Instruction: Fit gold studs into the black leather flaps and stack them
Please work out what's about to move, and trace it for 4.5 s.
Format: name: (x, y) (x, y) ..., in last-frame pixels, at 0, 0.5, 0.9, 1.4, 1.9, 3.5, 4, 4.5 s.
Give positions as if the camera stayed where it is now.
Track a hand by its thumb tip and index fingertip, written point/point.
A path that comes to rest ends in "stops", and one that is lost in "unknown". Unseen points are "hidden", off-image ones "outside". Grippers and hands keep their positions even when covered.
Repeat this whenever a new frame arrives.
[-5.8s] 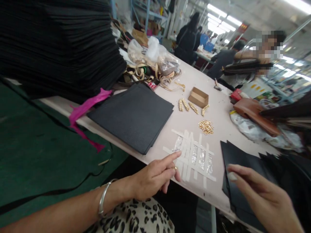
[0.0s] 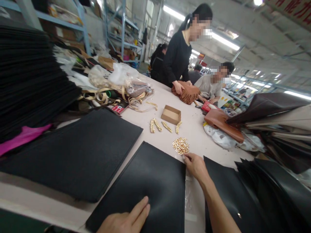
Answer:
black leather flap: hidden hidden hidden (145, 200) (145, 197) (144, 191) (149, 205) (214, 217)
gold stud: hidden hidden (181, 154) (149, 207) (147, 209) (149, 205) (148, 209) hidden
right hand: (186, 157)/(183, 155) (182, 154)/(181, 158) (183, 155)/(181, 158) (151, 205)/(150, 208) (149, 206)/(146, 212) (174, 190)/(176, 184) (183, 201)/(183, 187) outside/(179, 216)

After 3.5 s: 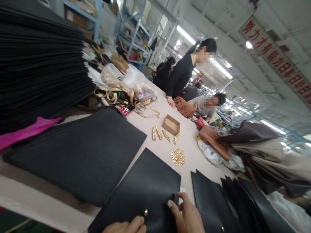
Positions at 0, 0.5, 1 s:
black leather flap: (143, 197) (155, 211) (214, 224)
right hand: (172, 199)/(173, 193) (183, 209)/(182, 196) outside/(183, 222)

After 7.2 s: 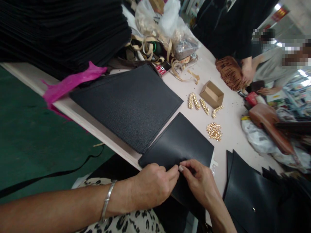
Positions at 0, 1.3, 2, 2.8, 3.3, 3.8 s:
black leather flap: (180, 159) (204, 175) (248, 197) (242, 169) stops
gold stud: (180, 168) (204, 185) (249, 203) hidden hidden hidden
handful of gold studs: hidden hidden hidden (237, 211) (203, 187) (169, 164)
left hand: (172, 186)/(180, 173) (192, 213)/(201, 204) (237, 198)/(229, 182) (260, 203)/(246, 183) (224, 190)/(212, 157) (172, 173)/(177, 174)
right hand: (183, 166)/(179, 167) (231, 188)/(229, 176) (275, 216)/(274, 213) (263, 225)/(253, 209) (202, 193)/(192, 185) (177, 169)/(169, 166)

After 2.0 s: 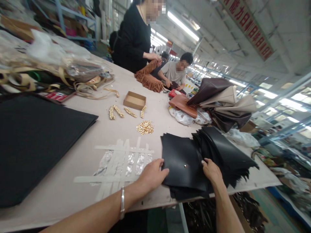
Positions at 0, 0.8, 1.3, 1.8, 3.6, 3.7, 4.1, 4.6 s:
black leather flap: (184, 162) (144, 147) stops
handful of gold studs: hidden (151, 182) (111, 187) (57, 194) hidden (10, 221) outside outside
left hand: (167, 170)/(165, 162) (154, 164)/(159, 155) (95, 178)/(113, 155) (57, 202)/(73, 197) unknown
right hand: (203, 161)/(204, 160) (179, 176)/(177, 170) (104, 194)/(88, 195) (70, 191)/(57, 196) unknown

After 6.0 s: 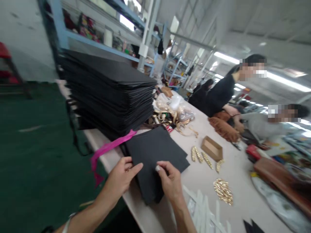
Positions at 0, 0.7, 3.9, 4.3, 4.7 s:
black leather flap: (151, 162) (173, 220) hidden hidden hidden
right hand: (160, 167)/(157, 165) (181, 211)/(179, 211) (231, 137)/(232, 133) (232, 163)/(232, 159) (227, 200)/(221, 196)

